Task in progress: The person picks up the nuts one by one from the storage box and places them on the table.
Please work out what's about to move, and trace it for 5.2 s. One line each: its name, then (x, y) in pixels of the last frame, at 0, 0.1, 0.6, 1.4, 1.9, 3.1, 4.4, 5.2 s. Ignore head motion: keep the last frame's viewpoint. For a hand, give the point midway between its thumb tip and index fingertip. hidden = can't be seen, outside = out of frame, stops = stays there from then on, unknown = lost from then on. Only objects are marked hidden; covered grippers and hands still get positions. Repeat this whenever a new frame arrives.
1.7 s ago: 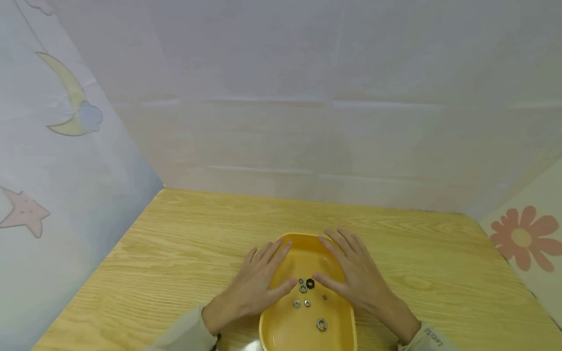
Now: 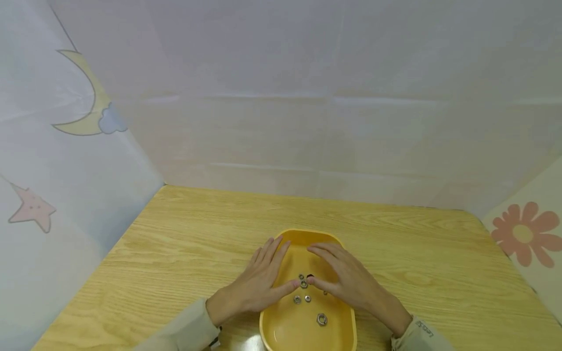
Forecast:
black hex nut: (310, 277) (310, 277) (310, 277) (310, 277) (311, 279) (312, 270) (329, 257) (350, 256)
right hand: (314, 265) (313, 266) (312, 271) (314, 282) (314, 284) (315, 275) (333, 264) (355, 262)

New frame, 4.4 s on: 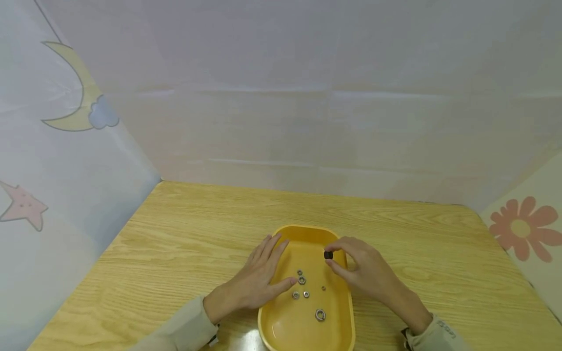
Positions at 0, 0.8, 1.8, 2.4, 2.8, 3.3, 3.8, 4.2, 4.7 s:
black hex nut: (328, 254) (349, 253) (373, 241) (384, 240) (389, 242) stops
right hand: (332, 260) (354, 258) (378, 244) (388, 242) (393, 246) (394, 248) (393, 246) (384, 245) (370, 248)

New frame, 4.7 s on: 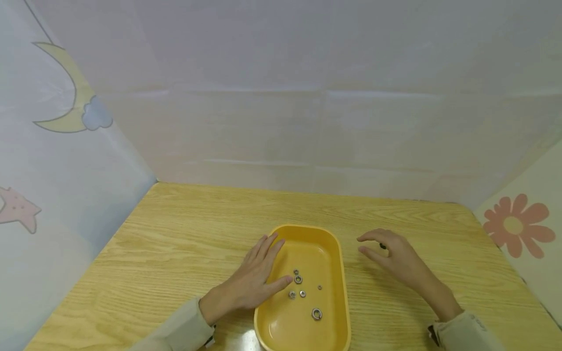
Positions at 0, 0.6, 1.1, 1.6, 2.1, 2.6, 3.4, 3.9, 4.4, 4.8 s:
right hand: (365, 247) (354, 251) (345, 255) (328, 262) (313, 271) (307, 276) (299, 280) (302, 283) (303, 282) (306, 283)

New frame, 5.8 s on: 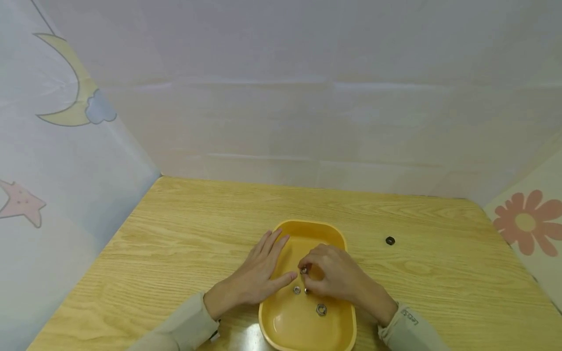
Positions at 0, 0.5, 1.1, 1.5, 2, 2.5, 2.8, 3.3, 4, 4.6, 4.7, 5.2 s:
medium silver hex nut: (305, 270) (308, 265) (318, 261) (326, 256) (343, 249) (360, 245) (370, 243) (388, 243) (407, 247) (412, 254) stops
right hand: (308, 275) (310, 271) (321, 266) (330, 260) (347, 253) (365, 249) (374, 247) (391, 247) (411, 250) (417, 258) (417, 259) (413, 261)

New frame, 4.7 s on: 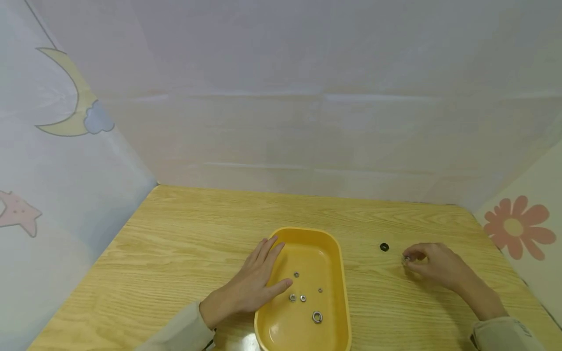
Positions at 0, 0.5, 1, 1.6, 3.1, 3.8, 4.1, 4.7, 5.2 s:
right hand: (411, 264) (408, 266) (399, 257) (383, 257) (337, 259) (319, 266) (315, 269) (308, 274) (302, 273)

